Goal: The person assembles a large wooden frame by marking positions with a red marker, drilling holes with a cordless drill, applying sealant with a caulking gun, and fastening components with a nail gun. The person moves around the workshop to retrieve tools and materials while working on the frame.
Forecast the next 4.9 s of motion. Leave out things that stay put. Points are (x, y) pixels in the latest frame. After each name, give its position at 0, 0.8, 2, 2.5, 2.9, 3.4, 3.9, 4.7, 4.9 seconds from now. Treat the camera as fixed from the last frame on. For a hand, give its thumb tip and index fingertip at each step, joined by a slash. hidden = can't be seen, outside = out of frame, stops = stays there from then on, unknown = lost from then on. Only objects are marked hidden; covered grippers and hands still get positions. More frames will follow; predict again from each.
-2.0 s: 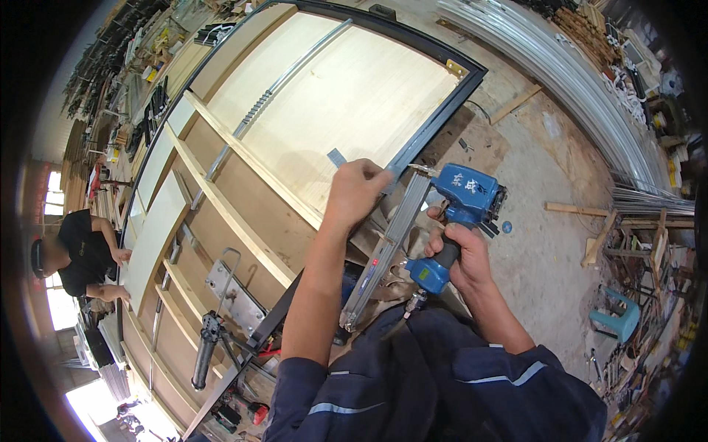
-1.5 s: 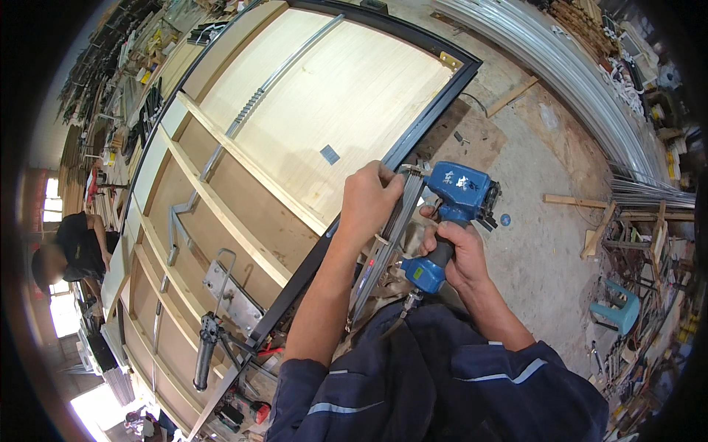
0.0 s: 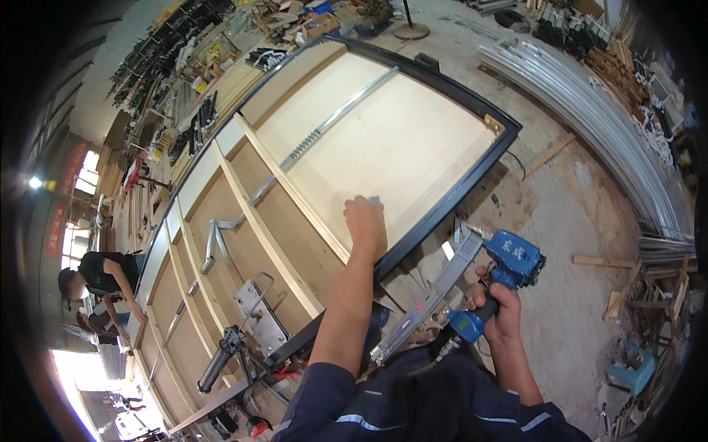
blue pneumatic nail gun: (481, 282) (462, 278) (460, 281) (475, 284) (458, 326) (412, 377) (459, 364) (359, 50) (327, 48)
gray strip of nails: (374, 201) (434, 245) hidden hidden hidden hidden hidden hidden hidden
beige air hose: (420, 370) (406, 373) (400, 380) (408, 383) (389, 413) (382, 415) (404, 391) (262, 322) (244, 327)
left hand: (382, 206)/(364, 205) (426, 238)/(418, 242) (406, 292)/(401, 277) (379, 354)/(386, 330) (391, 321)/(394, 296) (373, 342)/(365, 320) (391, 407)/(392, 390) outside outside
right hand: (494, 285)/(480, 271) (469, 280)/(455, 268) (469, 279)/(452, 270) (500, 269)/(483, 259) (482, 315)/(463, 296) (466, 339)/(449, 318) (525, 295)/(511, 271) (387, 31)/(375, 34) (345, 30)/(341, 31)

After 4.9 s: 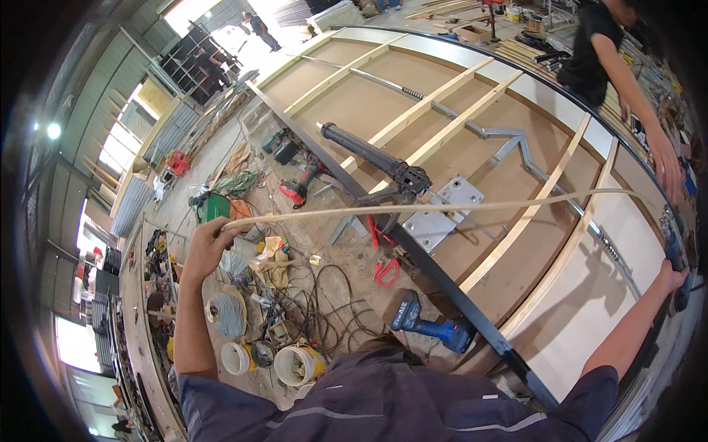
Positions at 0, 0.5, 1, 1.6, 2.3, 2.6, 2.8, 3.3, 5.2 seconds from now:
blue pneumatic nail gun: (675, 249) (655, 221) (552, 118) stops
beige air hose: (442, 208) (468, 211) (421, 143) (416, 200) (458, 185) (403, 130) (470, 169) (489, 161) (507, 176)
left hand: (236, 231)/(234, 236) (279, 249)/(274, 252) (289, 222)/(283, 221) (288, 228)/(283, 227) (326, 236)/(330, 231) (328, 238)/(332, 236) (331, 243)/(334, 243) (343, 252)/(345, 250) (349, 257)/(351, 250)
right hand: (685, 263)/(684, 256) (664, 252)/(660, 244) (657, 258)/(654, 244) (418, 322)/(427, 300) (414, 332)/(425, 319) (421, 335)/(431, 320) (427, 338)/(435, 324) (436, 345)/(442, 330) (443, 348)/(448, 333)

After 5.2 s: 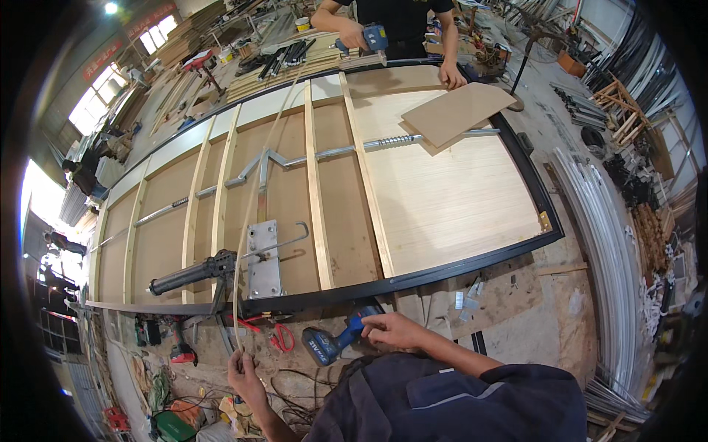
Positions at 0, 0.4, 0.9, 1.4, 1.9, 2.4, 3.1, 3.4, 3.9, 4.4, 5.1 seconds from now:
beige air hose: (250, 199) (224, 261) (217, 278) (213, 295) (201, 310) stops
left hand: (243, 357)/(241, 352) (252, 349)/(249, 343) (268, 338)/(264, 332) (287, 341)/(284, 335) (356, 404)/(356, 407) (368, 418)/(367, 415) (351, 422)/(366, 425) (349, 423)/(366, 419) (357, 420)/(363, 422) (354, 412)/(354, 414) (354, 412)/(354, 412)
right hand: (369, 335)/(360, 323) (380, 326)/(370, 315) (379, 323)/(370, 312) (382, 323)/(371, 313) (381, 324)/(370, 315) (383, 328)/(372, 318) (395, 327)/(385, 316) (396, 327)/(386, 317) stops

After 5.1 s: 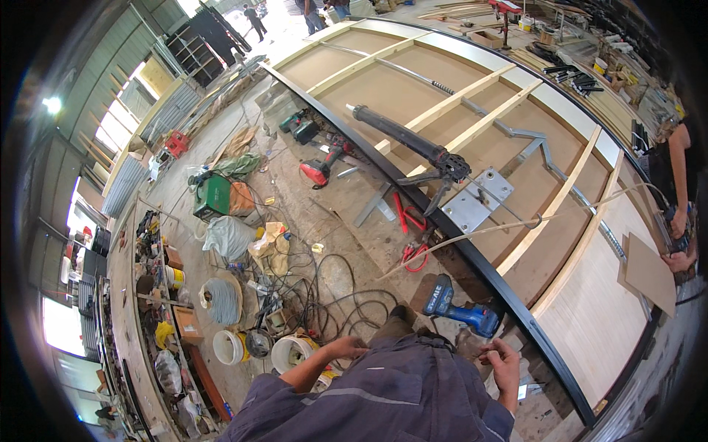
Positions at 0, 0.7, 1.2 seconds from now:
left hand: (367, 352)/(364, 350) (367, 351)/(364, 349) (350, 343)/(351, 340)

